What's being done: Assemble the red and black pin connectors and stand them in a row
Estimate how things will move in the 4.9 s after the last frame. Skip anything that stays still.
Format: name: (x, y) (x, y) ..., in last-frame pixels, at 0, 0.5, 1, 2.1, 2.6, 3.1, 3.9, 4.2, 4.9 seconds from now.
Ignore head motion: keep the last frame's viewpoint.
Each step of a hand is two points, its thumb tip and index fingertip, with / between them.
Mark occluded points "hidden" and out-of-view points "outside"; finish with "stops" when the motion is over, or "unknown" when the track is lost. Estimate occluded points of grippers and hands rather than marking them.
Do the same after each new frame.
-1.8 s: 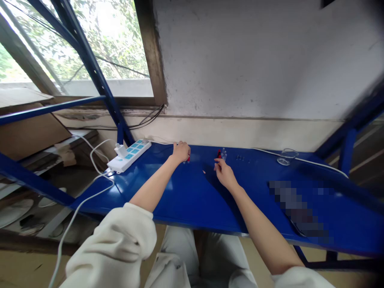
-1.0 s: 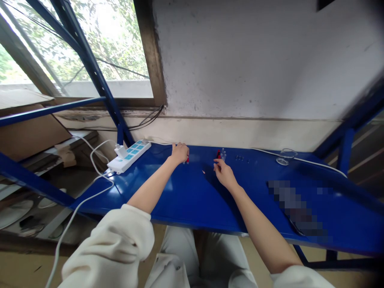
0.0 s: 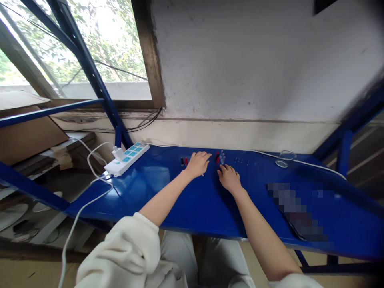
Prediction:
red pin connector: (218, 161) (214, 163) (210, 165) (206, 165) (206, 164) (207, 165) (202, 157) (190, 161) (191, 162)
left hand: (208, 161)/(212, 156) (217, 163)/(220, 159) (208, 167)/(208, 165) (204, 167)/(203, 165) (203, 166)/(202, 164) (204, 165)/(203, 164) (202, 156)/(201, 156) (189, 156)/(190, 158) (190, 158)/(192, 159)
right hand: (219, 170)/(220, 165) (220, 172)/(220, 165) (220, 170)/(220, 164) (221, 163)/(220, 161) (222, 161)/(221, 163) (221, 161)/(220, 163) (217, 164)/(214, 161) stops

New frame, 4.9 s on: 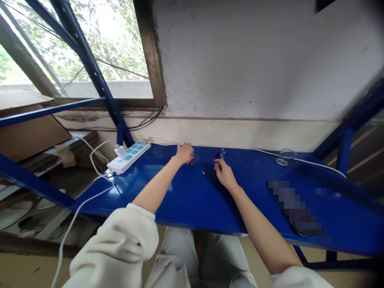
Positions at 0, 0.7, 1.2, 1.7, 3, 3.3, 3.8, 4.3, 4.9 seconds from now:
black pin connector: (216, 156) (216, 156) hidden hidden (208, 161) (208, 160) (208, 160) (212, 163) (208, 159)
clear plastic connector sleeve: hidden hidden hidden hidden (217, 156) (216, 158) (217, 158) (216, 164) hidden
left hand: (191, 157)/(193, 157) (203, 154)/(206, 151) (215, 163)/(220, 151) (214, 160)/(216, 159) (208, 162)/(206, 162) (207, 161)/(205, 161) (206, 161)/(204, 160) (211, 163)/(208, 162) (203, 159)/(201, 152)
right hand: (216, 165)/(213, 161) (222, 166)/(220, 164) (223, 167)/(222, 163) (218, 165)/(221, 160) (223, 156)/(223, 156) (222, 156)/(223, 158) (224, 155)/(224, 157) (218, 159)/(218, 161) (207, 163)/(209, 163)

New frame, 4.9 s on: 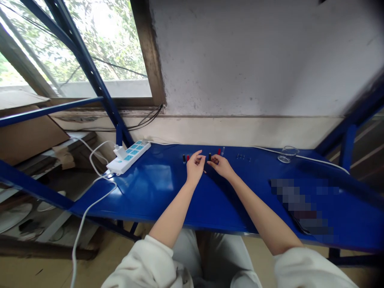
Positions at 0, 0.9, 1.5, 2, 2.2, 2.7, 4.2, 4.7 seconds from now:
black pin connector: (210, 158) (198, 157) stops
red pin connector: (220, 152) (220, 152) (219, 152) (215, 155) (214, 162) (210, 158) (205, 158) (204, 157)
clear plastic connector sleeve: (223, 150) (223, 150) (223, 151) hidden hidden hidden hidden (204, 162)
left hand: (205, 158)/(203, 151) (190, 153)/(192, 155) (213, 168)/(213, 171) (209, 164)/(213, 154) (211, 166)/(215, 158) (205, 160)/(206, 157) (197, 157)/(200, 158) (207, 166)/(207, 169)
right hand: (208, 162)/(211, 162) (198, 164)/(200, 161) (217, 155)/(223, 155) (214, 157)/(213, 156) (216, 164)/(212, 164) (214, 161)/(213, 161) (203, 161)/(204, 162) (217, 164)/(216, 163)

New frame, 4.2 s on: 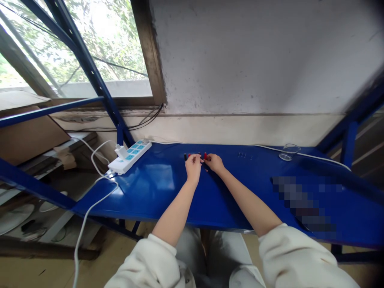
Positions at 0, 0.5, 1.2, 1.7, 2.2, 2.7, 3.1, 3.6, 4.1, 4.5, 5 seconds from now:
red pin connector: (206, 156) (205, 156) (205, 156) (205, 156) (209, 156) (214, 157) (215, 159) (214, 158) (214, 159) (210, 157) (212, 162)
clear plastic connector sleeve: hidden (205, 160) (205, 160) (205, 160) (213, 159) (221, 157) (221, 159) (220, 158) (220, 160) (220, 156) (217, 157)
left hand: (198, 155)/(202, 156) (209, 164)/(209, 167) (209, 164)/(209, 167) (208, 163)/(208, 164) (208, 161)/(206, 149) (208, 158)/(210, 155) (210, 159)/(211, 157) (208, 159)/(210, 156) (209, 159)/(210, 157) (205, 157)/(206, 155) (210, 159)/(212, 159)
right hand: (204, 160)/(205, 161) (218, 162)/(217, 161) (225, 158)/(221, 156) (224, 159)/(221, 157) (222, 159)/(219, 157) (225, 155)/(222, 160) (223, 155)/(222, 165) (221, 155)/(220, 162) (221, 154)/(217, 161) (228, 153)/(223, 162) (214, 162)/(213, 163)

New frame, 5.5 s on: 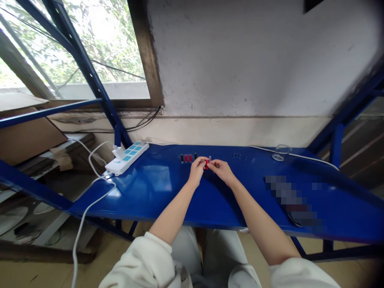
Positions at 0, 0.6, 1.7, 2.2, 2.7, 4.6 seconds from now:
black pin connector: (196, 156) (196, 156) (196, 156) (196, 156) hidden (207, 157)
red pin connector: (207, 163) (216, 157) (218, 151) stops
clear plastic connector sleeve: (210, 158) hidden (221, 149) stops
left hand: (205, 163)/(209, 160) (204, 164)/(206, 161) (206, 165)/(208, 163) (206, 165)/(208, 163) (202, 166)/(195, 150) (204, 158)/(204, 156)
right hand: (208, 165)/(208, 166) (215, 155)/(217, 158) (218, 155)/(219, 154) (219, 157)/(221, 155) (211, 164)/(212, 166) unknown

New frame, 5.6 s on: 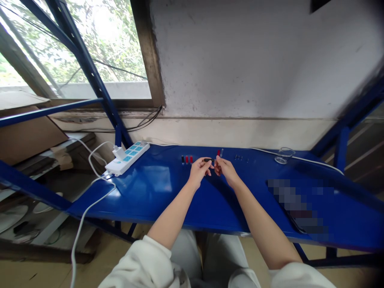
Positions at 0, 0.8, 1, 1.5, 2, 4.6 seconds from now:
red pin connector: (191, 159) (191, 159) (191, 159) (191, 159) (191, 159) (207, 158)
black pin connector: (208, 160) (203, 157) (207, 160) (212, 159) (216, 155) hidden
clear plastic connector sleeve: (192, 163) (192, 163) (192, 163) (192, 163) (192, 163) (212, 158)
clear plastic connector sleeve: (214, 160) (213, 164) (221, 160) (222, 157) (222, 156) hidden
left hand: (212, 161)/(211, 159) (206, 158)/(205, 161) (209, 161)/(207, 162) (214, 161)/(213, 160) (218, 156)/(217, 156) (204, 158)/(206, 155)
right hand: (217, 156)/(216, 166) (216, 169)/(216, 168) (220, 164)/(220, 164) (221, 158)/(221, 159) (222, 158)/(222, 158) (215, 155)/(212, 160)

